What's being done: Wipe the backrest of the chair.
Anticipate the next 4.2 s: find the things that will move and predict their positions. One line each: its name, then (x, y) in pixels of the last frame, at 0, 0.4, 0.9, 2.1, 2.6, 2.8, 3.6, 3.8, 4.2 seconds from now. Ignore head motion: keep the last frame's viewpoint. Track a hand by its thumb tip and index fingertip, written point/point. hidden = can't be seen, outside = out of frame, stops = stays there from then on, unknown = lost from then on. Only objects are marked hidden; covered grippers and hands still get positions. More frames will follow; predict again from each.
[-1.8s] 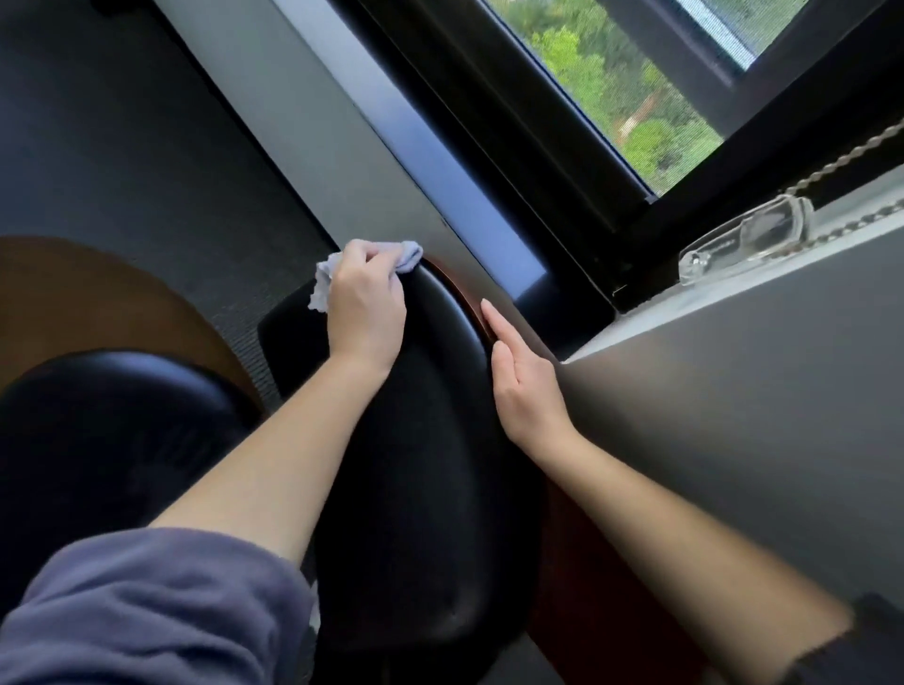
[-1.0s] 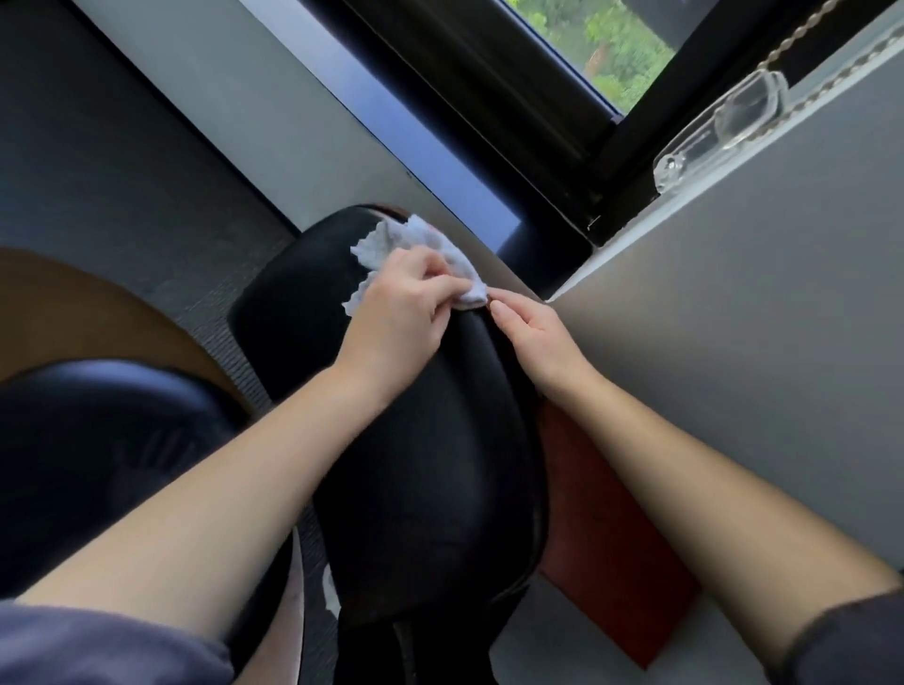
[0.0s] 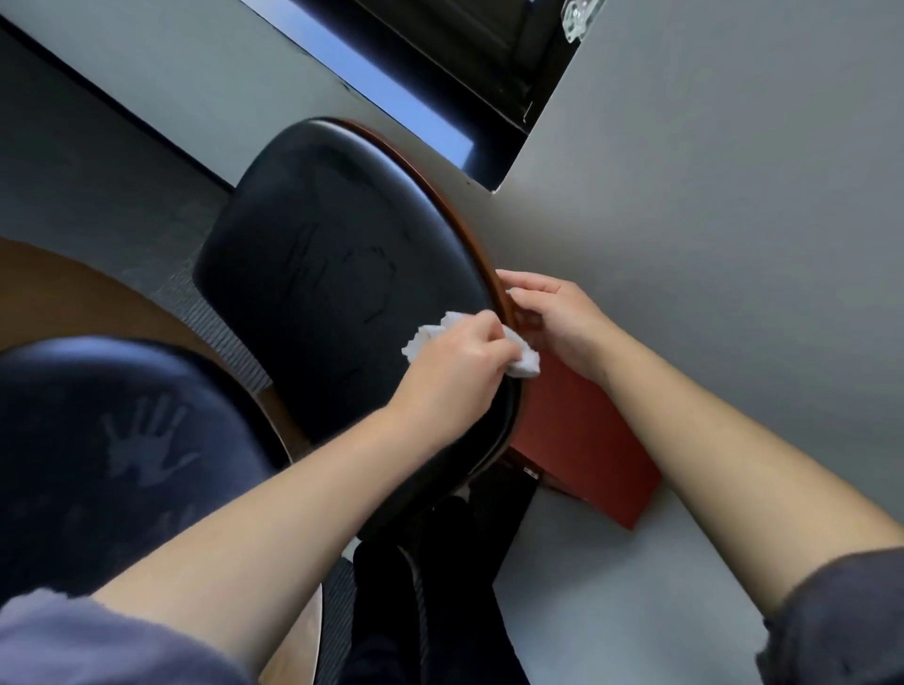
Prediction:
small white-grey cloth: (470, 340) (467, 370) (351, 131) (324, 108) (298, 109) (301, 104) (411, 194) (460, 264) (482, 405)
left hand: (492, 363)/(509, 368) (473, 395)/(494, 398) (362, 133)/(381, 132) (308, 106)/(323, 107) (285, 111)/(296, 103) (298, 120)/(310, 104) (427, 230)/(451, 227) (481, 305)/(498, 311) (518, 458)/(513, 449)
right hand: (509, 299)/(485, 277) (504, 294)/(478, 270) (410, 153)/(397, 152) (397, 147)/(411, 179) (395, 146)/(413, 179) (397, 144)/(411, 182) (519, 277)/(493, 287) (544, 310)/(514, 316) (556, 345)/(529, 340)

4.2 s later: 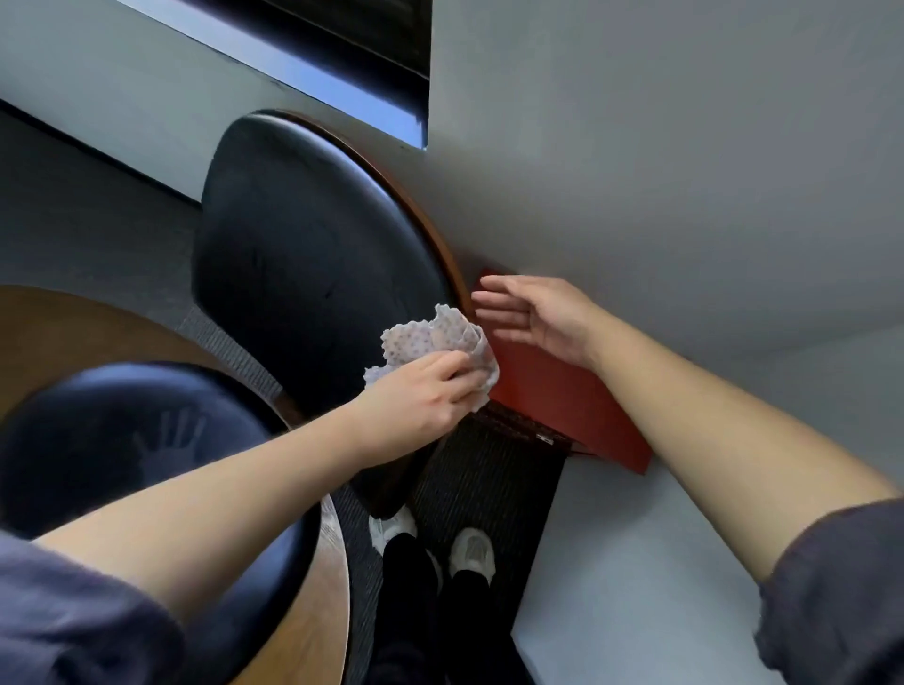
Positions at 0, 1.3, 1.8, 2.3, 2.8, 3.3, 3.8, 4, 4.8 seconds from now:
small white-grey cloth: (435, 347) (225, 137) (264, 145) (290, 158) (344, 186) (334, 219) (403, 277) (420, 305) (416, 343)
left hand: (474, 391)/(477, 388) (230, 154)/(230, 146) (261, 164)/(262, 145) (295, 182)/(299, 166) (336, 204)/(350, 191) (326, 240)/(337, 226) (398, 302)/(414, 290) (408, 322)/(427, 316) (416, 349)/(439, 358)
right hand: (504, 281)/(479, 282) (354, 150)/(340, 119) (356, 156)/(346, 127) (372, 159)/(352, 132) (377, 162)/(355, 140) (403, 196)/(382, 170) (423, 219)/(399, 189) (426, 224)/(404, 195) (425, 225)/(407, 199)

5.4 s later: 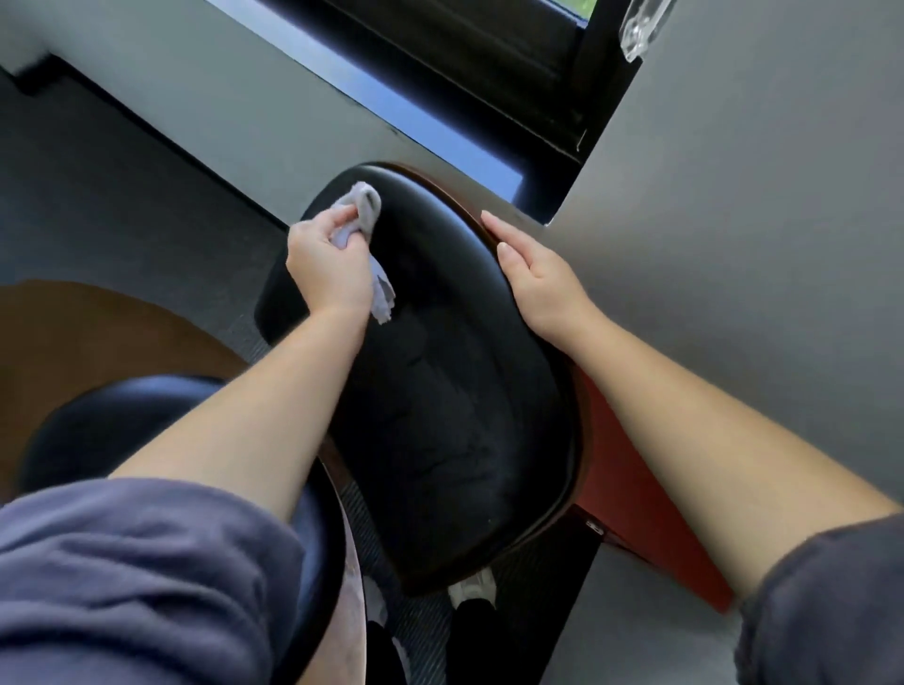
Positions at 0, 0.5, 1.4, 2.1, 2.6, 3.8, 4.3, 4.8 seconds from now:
small white-grey cloth: (363, 237) (339, 202) (447, 306) (497, 435) (501, 485) (355, 436) (291, 252) (311, 220)
left hand: (355, 230)/(362, 200) (327, 208)/(330, 186) (438, 324)/(457, 317) (480, 443)/(501, 450) (502, 503)/(519, 520) (325, 380)/(343, 380) (271, 313)/(286, 305) (317, 269)/(294, 237)
right hand: (503, 246)/(484, 216) (504, 248)/(484, 217) (504, 250)/(484, 219) (539, 298)/(524, 263) (560, 344)/(550, 308) (363, 400)/(359, 363) (292, 219)/(272, 207) (313, 211)/(327, 206)

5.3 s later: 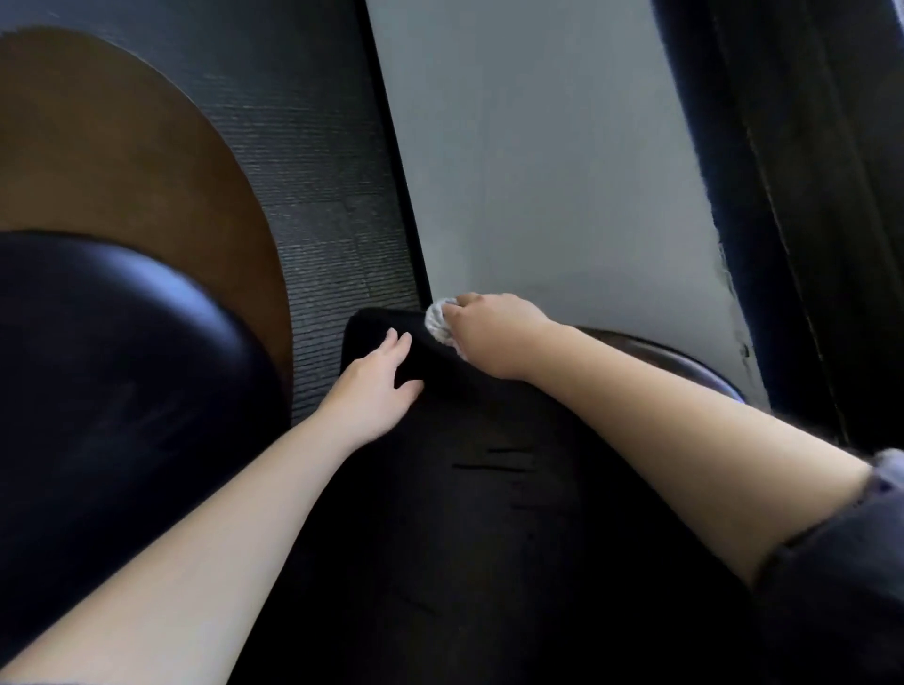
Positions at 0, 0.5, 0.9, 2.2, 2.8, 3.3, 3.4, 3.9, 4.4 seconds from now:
small white-grey cloth: (442, 321) (365, 315) (376, 316) (498, 354) (355, 348) (338, 358) (347, 366) (378, 379) (452, 388)
left hand: (422, 377)/(410, 323) (365, 379)/(363, 334) (366, 387)/(365, 336) (438, 470)/(450, 399) (367, 457)/(376, 399) (361, 474)/(371, 415) (373, 479)/(373, 417) (409, 520)/(374, 419) (441, 513)/(393, 411)
right hand: (463, 328)/(455, 315) (374, 320)/(361, 306) (382, 316)/(377, 301) (539, 377)/(489, 348) (377, 351)/(344, 340) (357, 358)/(345, 365) (367, 364)/(356, 369) (403, 383)/(371, 383) (498, 400)/(454, 397)

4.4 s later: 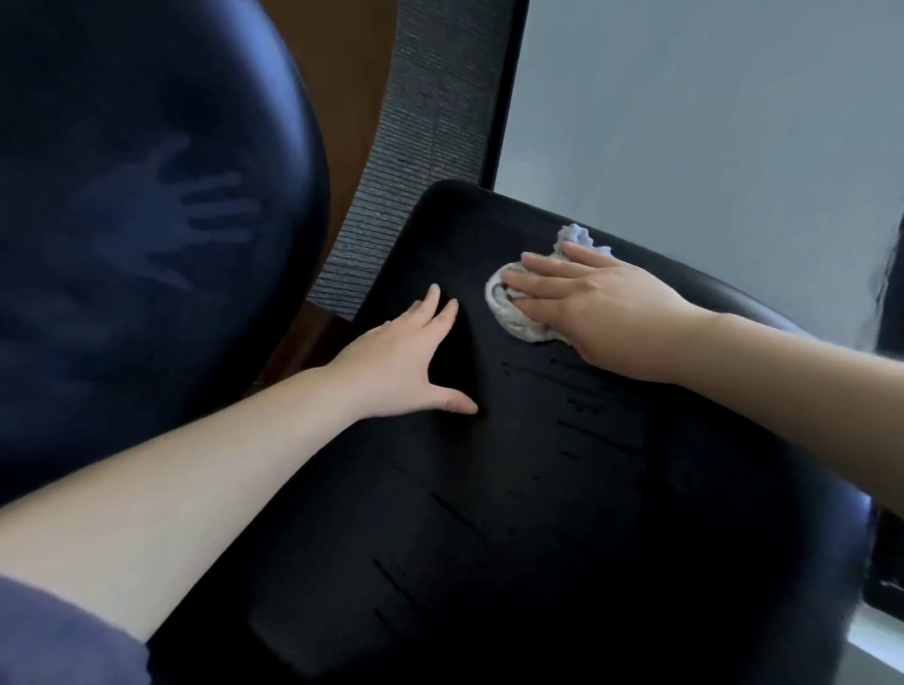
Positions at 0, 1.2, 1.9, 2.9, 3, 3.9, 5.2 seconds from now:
small white-grey cloth: (527, 294) (539, 334) (406, 218) (337, 333) (338, 329) (260, 465) (266, 472)
left hand: (474, 407)/(455, 292) (465, 421)/(440, 304) (378, 396)/(389, 310) (315, 487)/(307, 396) (309, 496)/(297, 407) (137, 546)/(177, 466) (109, 547)/(145, 479)
right hand: (570, 324)/(525, 303) (569, 371)/(529, 330) (414, 235)/(407, 219) (352, 339)/(345, 333) (351, 337)/(345, 328) (278, 458)/(278, 452) (272, 493)/(253, 463)

